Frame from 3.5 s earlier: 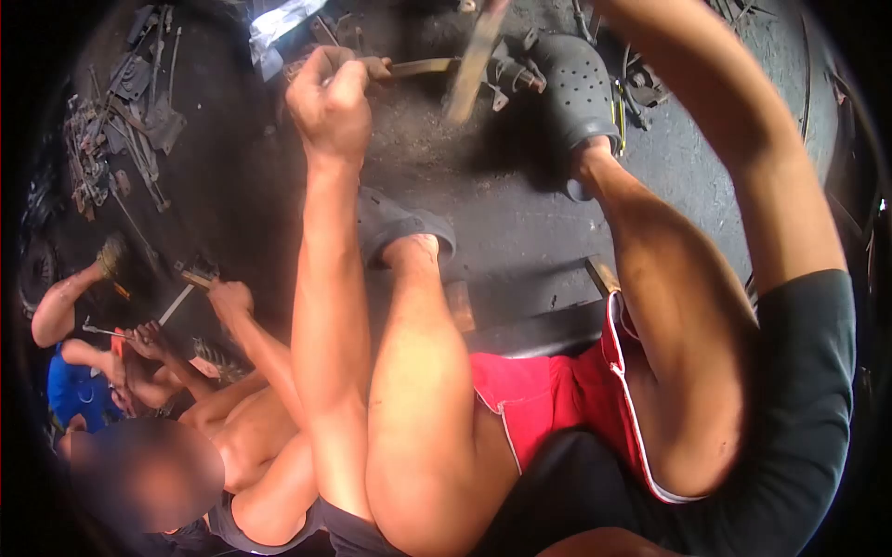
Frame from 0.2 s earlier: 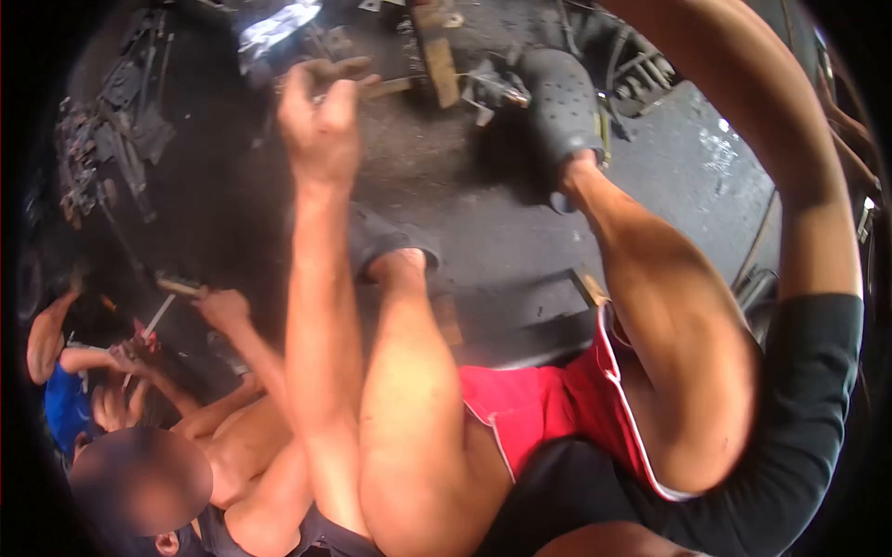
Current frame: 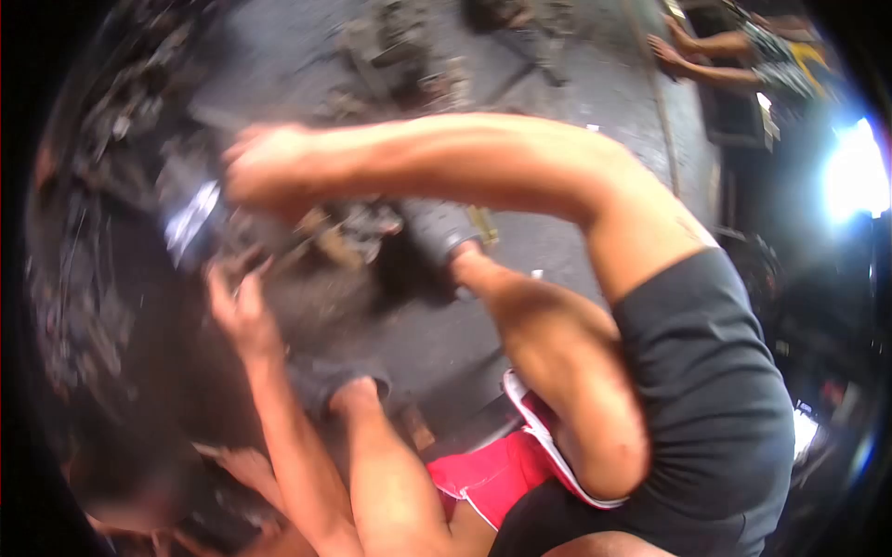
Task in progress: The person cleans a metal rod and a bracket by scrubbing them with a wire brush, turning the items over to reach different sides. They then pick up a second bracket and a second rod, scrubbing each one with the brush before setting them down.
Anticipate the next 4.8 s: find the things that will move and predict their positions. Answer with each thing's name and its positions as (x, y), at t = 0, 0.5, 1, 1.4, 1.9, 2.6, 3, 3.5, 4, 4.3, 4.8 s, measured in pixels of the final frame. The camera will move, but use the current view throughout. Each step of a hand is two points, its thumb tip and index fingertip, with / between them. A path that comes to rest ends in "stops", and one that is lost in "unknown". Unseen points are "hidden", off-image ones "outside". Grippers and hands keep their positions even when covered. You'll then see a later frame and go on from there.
wooden-handled wire brush: (329, 240) (329, 240) (329, 240) (329, 240) hidden hidden (316, 252) (336, 200) (334, 205) stops
curved flat metal rod with bracket end: (295, 255) (295, 253) (290, 274) (293, 274) (286, 276) (286, 283) (285, 270) (300, 270) stops
metal bracket with two long rods: (223, 123) (242, 127) (234, 143) (238, 145) (256, 148) stops
left hand: (248, 267)/(246, 245) (249, 278)/(239, 255) (253, 282)/(231, 261) (257, 278)/(237, 264) stops
right hand: (290, 198)/(275, 192) (283, 216)/(270, 209) (302, 218)/(275, 204) (289, 213)/(268, 204) (279, 255)/(225, 227) (284, 295)/(273, 268) (300, 286)/(300, 262) (295, 164)/(299, 163) (293, 176)/(298, 172) (293, 195)/(296, 174) (298, 200)/(295, 172)

